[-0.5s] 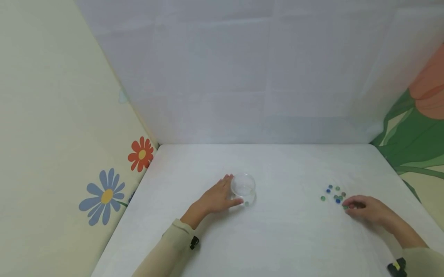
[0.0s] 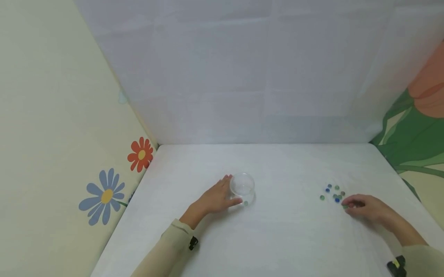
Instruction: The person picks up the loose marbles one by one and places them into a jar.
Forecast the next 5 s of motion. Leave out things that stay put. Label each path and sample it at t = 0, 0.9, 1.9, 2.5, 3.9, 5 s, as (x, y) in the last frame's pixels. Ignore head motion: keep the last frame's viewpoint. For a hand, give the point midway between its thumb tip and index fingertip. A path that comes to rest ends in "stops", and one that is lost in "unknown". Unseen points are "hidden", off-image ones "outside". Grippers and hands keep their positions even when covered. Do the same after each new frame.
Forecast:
green glass marble: (345, 207) (343, 202) (318, 194) (305, 191) (280, 185) (260, 181)
right hand: (336, 206) (335, 204) (308, 194) (295, 191) (270, 185) (251, 182)

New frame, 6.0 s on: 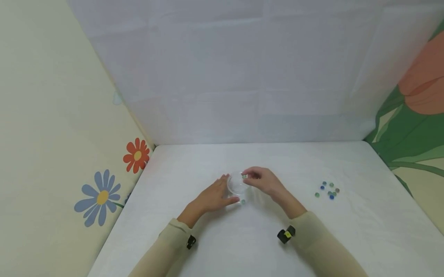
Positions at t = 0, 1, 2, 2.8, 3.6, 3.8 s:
green glass marble: (245, 176) (240, 185) stops
right hand: (235, 178) (234, 177) (254, 175) (269, 175) (283, 178) (286, 178)

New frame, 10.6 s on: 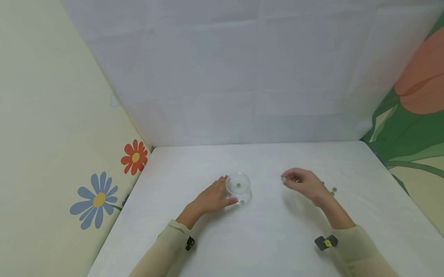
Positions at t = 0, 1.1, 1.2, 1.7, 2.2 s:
green marble with red swirl: (284, 178) (263, 179) (261, 179) (253, 179) (249, 179)
right hand: (276, 180) (256, 181) (254, 180) (246, 180) (241, 180)

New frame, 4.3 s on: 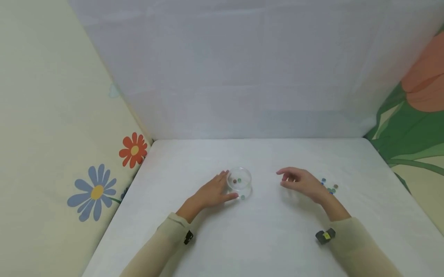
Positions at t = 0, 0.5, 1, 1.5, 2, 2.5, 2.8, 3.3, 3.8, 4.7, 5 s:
right hand: (272, 179) (286, 178) (299, 179) (306, 179) (316, 180) (328, 182) (328, 183) (326, 187) (327, 187) (324, 183) (322, 182)

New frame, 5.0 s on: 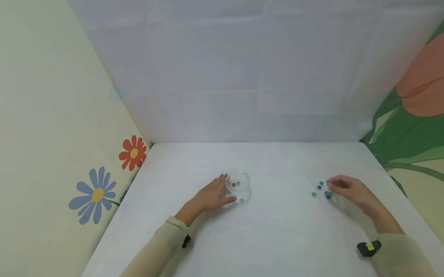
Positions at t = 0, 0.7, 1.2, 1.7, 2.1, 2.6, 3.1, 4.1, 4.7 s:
brownish glass marble: (329, 184) (315, 183) (304, 184) (297, 183) (290, 183) (285, 182) (275, 181) (263, 182) (253, 184)
right hand: (319, 185) (306, 183) (296, 185) (288, 183) (282, 183) (276, 183) (267, 182) (254, 184) (245, 186)

